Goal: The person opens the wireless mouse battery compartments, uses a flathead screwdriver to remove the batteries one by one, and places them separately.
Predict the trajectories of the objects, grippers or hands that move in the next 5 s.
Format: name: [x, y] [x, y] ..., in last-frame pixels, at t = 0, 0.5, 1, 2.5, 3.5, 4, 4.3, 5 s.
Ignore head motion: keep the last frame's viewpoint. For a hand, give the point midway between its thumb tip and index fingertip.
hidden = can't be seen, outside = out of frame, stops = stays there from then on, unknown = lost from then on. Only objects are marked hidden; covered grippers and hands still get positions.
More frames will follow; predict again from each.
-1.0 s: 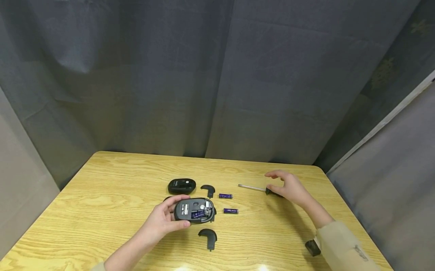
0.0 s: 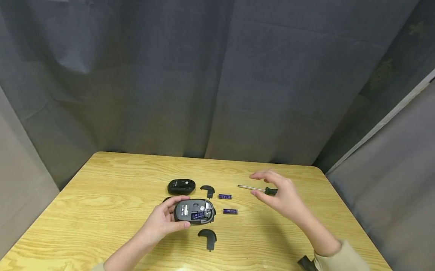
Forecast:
black wireless mouse with grey underside: [194, 212] [195, 212] [197, 212] [199, 212] [183, 217] [177, 226] [176, 229] [175, 230]
blue AA battery: [198, 215] [199, 216] [201, 216] [206, 216] [231, 215] [233, 229] [232, 233] [232, 236]
left hand: [197, 208] [198, 208] [201, 209] [203, 208] [187, 213] [181, 222] [181, 226] [179, 228]
right hand: [256, 184] [238, 195] [222, 208] [220, 214] [244, 214] [244, 226] [243, 229] [243, 234]

